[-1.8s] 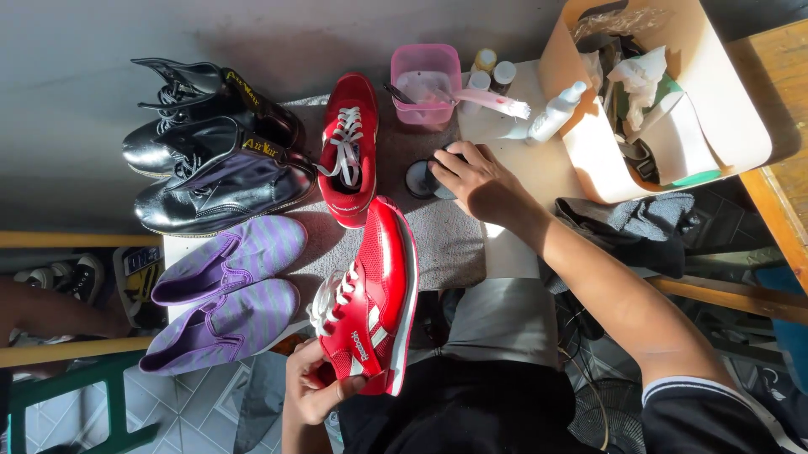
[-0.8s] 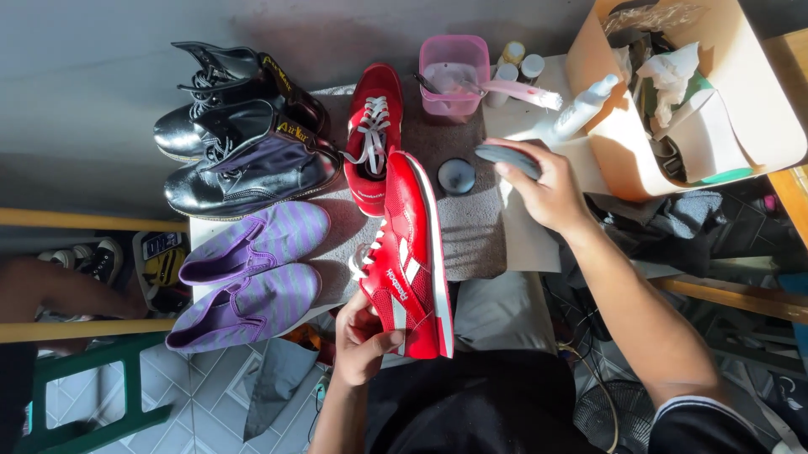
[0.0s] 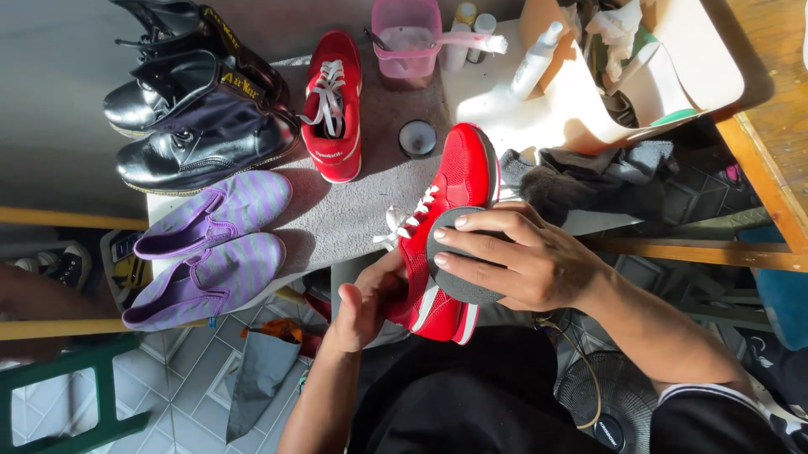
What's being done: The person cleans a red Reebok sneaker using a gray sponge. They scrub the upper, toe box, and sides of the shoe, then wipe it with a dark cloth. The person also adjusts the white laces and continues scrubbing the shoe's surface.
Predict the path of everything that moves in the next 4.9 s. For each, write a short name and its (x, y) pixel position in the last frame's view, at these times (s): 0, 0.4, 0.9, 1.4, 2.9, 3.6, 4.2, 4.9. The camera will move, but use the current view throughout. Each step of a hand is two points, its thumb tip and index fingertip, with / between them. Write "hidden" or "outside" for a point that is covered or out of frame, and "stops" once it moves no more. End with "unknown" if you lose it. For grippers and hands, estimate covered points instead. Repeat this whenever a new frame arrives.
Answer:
red Reebok sneaker: (452, 221) (454, 241) (420, 232) (418, 238) (441, 252) (433, 236) (434, 228) (431, 229)
round gray sponge: (470, 255) (487, 281) (497, 302) (481, 347) (498, 333) (478, 359) (505, 303) (496, 333)
left hand: (337, 288)/(442, 236) (325, 312)/(445, 258) (309, 315)/(403, 212) (299, 311)/(400, 215) (321, 316)/(429, 219) (332, 334)/(423, 217) (335, 351)/(422, 217) (328, 360)/(424, 224)
right hand: (468, 269)/(440, 259) (481, 302)/(459, 288) (506, 342)/(465, 311) (464, 352)/(451, 348) (502, 346)/(468, 328) (469, 379)/(449, 363) (505, 357)/(473, 300) (498, 353)/(463, 333)

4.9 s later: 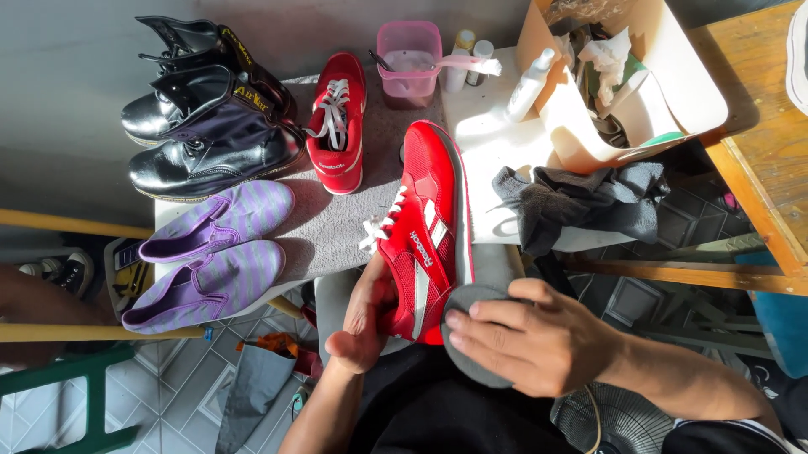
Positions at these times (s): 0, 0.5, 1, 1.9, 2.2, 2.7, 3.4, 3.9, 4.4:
red Reebok sneaker: (425, 231) (455, 231) (452, 248) (441, 248) (425, 238) (419, 238) (419, 254) (411, 238) (415, 289)
round gray sponge: (486, 334) (493, 280) (485, 251) (481, 321) (524, 296) (501, 299) (478, 375) (599, 303) (453, 157)
left hand: (322, 349)/(420, 228) (374, 402)/(442, 255) (374, 415)/(451, 272) (312, 335)/(431, 235) (308, 312)/(416, 228) (302, 313)/(404, 211) (352, 341)/(409, 226) (410, 315)/(385, 234) (408, 356)/(384, 276)
right hand: (487, 353)/(455, 334) (488, 327)/(458, 277) (480, 290)/(453, 250) (462, 339)/(448, 330) (533, 364)/(493, 302) (507, 341)/(466, 313) (465, 395)/(451, 385) (595, 313)/(593, 313) (453, 161)/(441, 137)

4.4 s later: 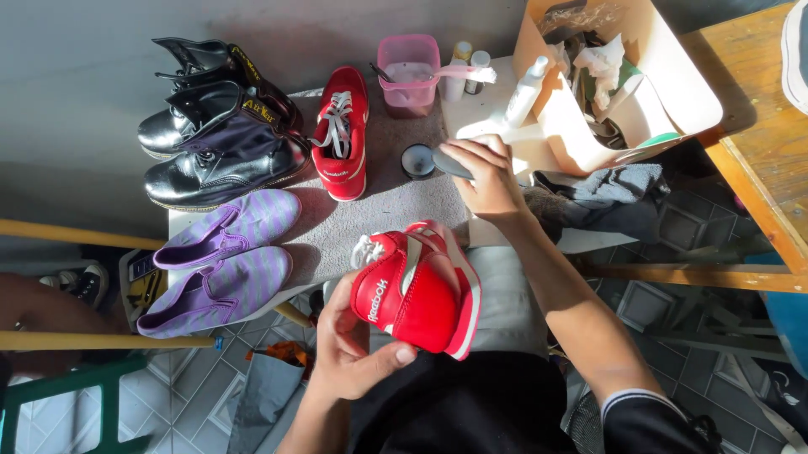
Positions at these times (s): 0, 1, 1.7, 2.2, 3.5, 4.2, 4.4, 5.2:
round gray sponge: (454, 164) (553, 243) (474, 317) (480, 285) (467, 303) (528, 245) (509, 282) (502, 312)
left hand: (410, 351)/(387, 276) (402, 274)/(415, 262) (416, 254)/(451, 263) (417, 252)/(441, 252) (406, 250)/(409, 273) (404, 246)/(409, 268) (405, 264)/(421, 263) (412, 315)/(420, 315)
right hand: (455, 168)/(442, 144) (570, 275)/(537, 245) (470, 336)/(447, 317) (485, 307)/(450, 289) (461, 321)/(436, 304) (531, 258)/(498, 243) (516, 304)/(483, 289) (532, 370)/(471, 321)

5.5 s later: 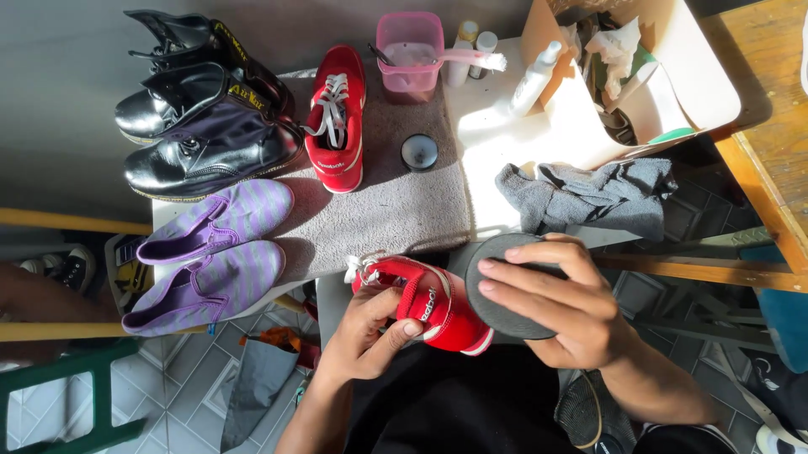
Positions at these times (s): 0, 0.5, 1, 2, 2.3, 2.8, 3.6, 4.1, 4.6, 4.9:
red Reebok sneaker: (429, 303) (399, 297) (405, 297) (417, 300) (419, 307) (414, 311) (393, 280) (412, 276) (451, 272) (446, 278)
round gray sponge: (518, 285) (467, 328) (482, 306) (497, 358) (498, 307) (500, 347) (423, 167) (502, 190) (493, 189) (508, 191)
left hand: (415, 324)/(422, 320) (428, 341)/(448, 277) (438, 341)/(447, 276) (437, 361)/(419, 367) (436, 360)/(433, 365) (431, 361)/(432, 352) (373, 254)/(359, 205) (410, 302)/(381, 214) (427, 261)/(409, 204) (411, 266)/(414, 223)
right hand: (508, 325)/(484, 285) (454, 350)/(436, 329) (494, 331)/(450, 313) (519, 422)/(467, 370) (498, 340)/(466, 308) (509, 399)/(465, 353) (428, 180)/(414, 161) (509, 194)/(513, 195) (491, 208)/(483, 207) (521, 202)/(510, 202)

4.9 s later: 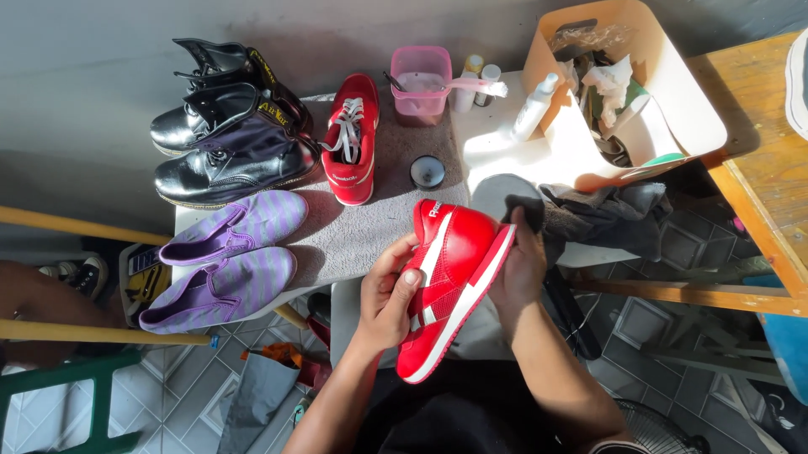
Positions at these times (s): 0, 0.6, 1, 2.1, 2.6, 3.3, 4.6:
red Reebok sneaker: (448, 280) (427, 309) (426, 307) (427, 311) (423, 312) (420, 313) (423, 298)
round gray sponge: (508, 204) (505, 269) (494, 245) (465, 316) (463, 312) (480, 288) (517, 277)
left hand: (416, 268)/(420, 229) (408, 299)/(425, 257) (409, 294)/(420, 256) (415, 294)/(426, 256) (411, 290)/(424, 255) (410, 297)/(425, 260) (397, 294)/(405, 246)
right hand: (520, 215)/(510, 214) (505, 305)/(482, 269) (468, 270)/(463, 240) (453, 338)/(433, 319) (454, 335)/(433, 318) (453, 335)/(451, 289) (516, 307)/(491, 280)

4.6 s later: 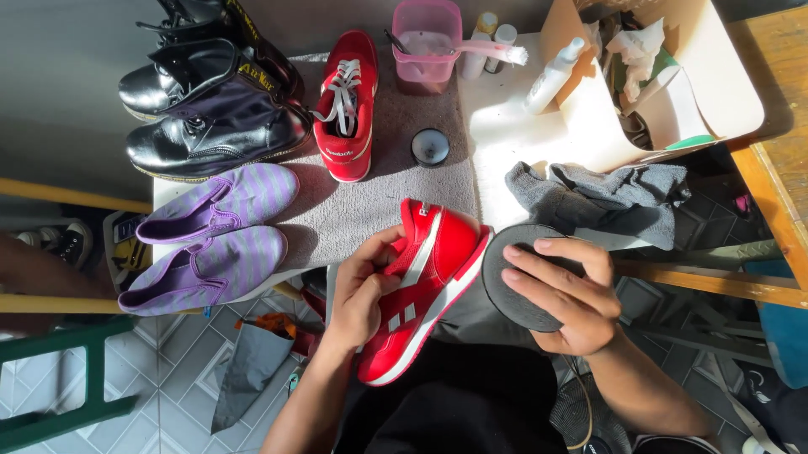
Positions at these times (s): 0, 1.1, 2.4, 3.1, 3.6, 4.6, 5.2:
red Reebok sneaker: (422, 288) (433, 265) (439, 277) (431, 275) (420, 261) (425, 268) (422, 256)
round gray sponge: (530, 277) (472, 273) (457, 288) (473, 294) (448, 309) (441, 312) (486, 299)
left hand: (394, 283)/(405, 230) (356, 301)/(397, 206) (380, 252)/(427, 205) (359, 253)/(416, 206) (372, 233)/(398, 198) (368, 238)/(407, 205) (395, 285)/(386, 187)
right hand: (528, 311)/(500, 278) (472, 310)/(442, 276) (455, 312)/(430, 299) (496, 338)/(445, 302) (455, 325)/(423, 318) (451, 334)/(416, 329) (486, 329)/(452, 307)

